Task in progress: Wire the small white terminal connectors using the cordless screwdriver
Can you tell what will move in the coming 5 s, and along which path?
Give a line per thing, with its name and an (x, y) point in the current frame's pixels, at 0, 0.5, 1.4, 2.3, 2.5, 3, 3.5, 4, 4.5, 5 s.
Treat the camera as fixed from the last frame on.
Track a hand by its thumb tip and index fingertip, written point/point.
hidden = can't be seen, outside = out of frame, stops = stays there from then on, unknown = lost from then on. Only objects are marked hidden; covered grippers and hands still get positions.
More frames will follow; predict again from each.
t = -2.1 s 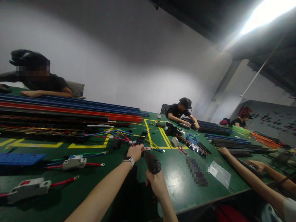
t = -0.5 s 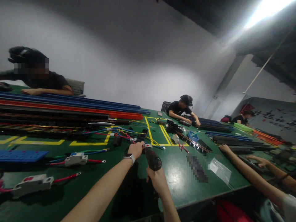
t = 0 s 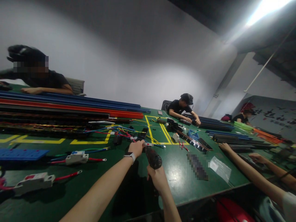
black cordless screwdriver: (154, 161) (154, 161) (153, 161) (154, 161) (154, 162) (153, 162) (153, 162) (162, 164) (162, 162) (160, 162)
white terminal connector with wires: (148, 144) (148, 145) (147, 145) (147, 145) (147, 145) (147, 145) (147, 145) (146, 143) (145, 139) (143, 135)
right hand: (149, 168)/(148, 173) (149, 168)/(149, 175) (149, 168)/(149, 174) (149, 168)/(148, 173) (150, 168)/(148, 173) (149, 168)/(148, 172) (149, 168)/(148, 172) (161, 169)/(163, 164) (164, 167)/(166, 163) (176, 151)/(178, 149)

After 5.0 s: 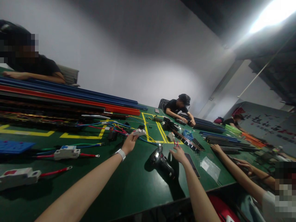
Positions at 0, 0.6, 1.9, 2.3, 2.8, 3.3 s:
short red wire: (175, 144) (173, 142) (146, 135) (145, 135) (149, 135) hidden
right hand: (171, 150)/(173, 148) (173, 145)/(175, 144) (146, 136)/(145, 134) (147, 137)/(146, 135) (160, 163)/(163, 149) (162, 166)/(164, 153)

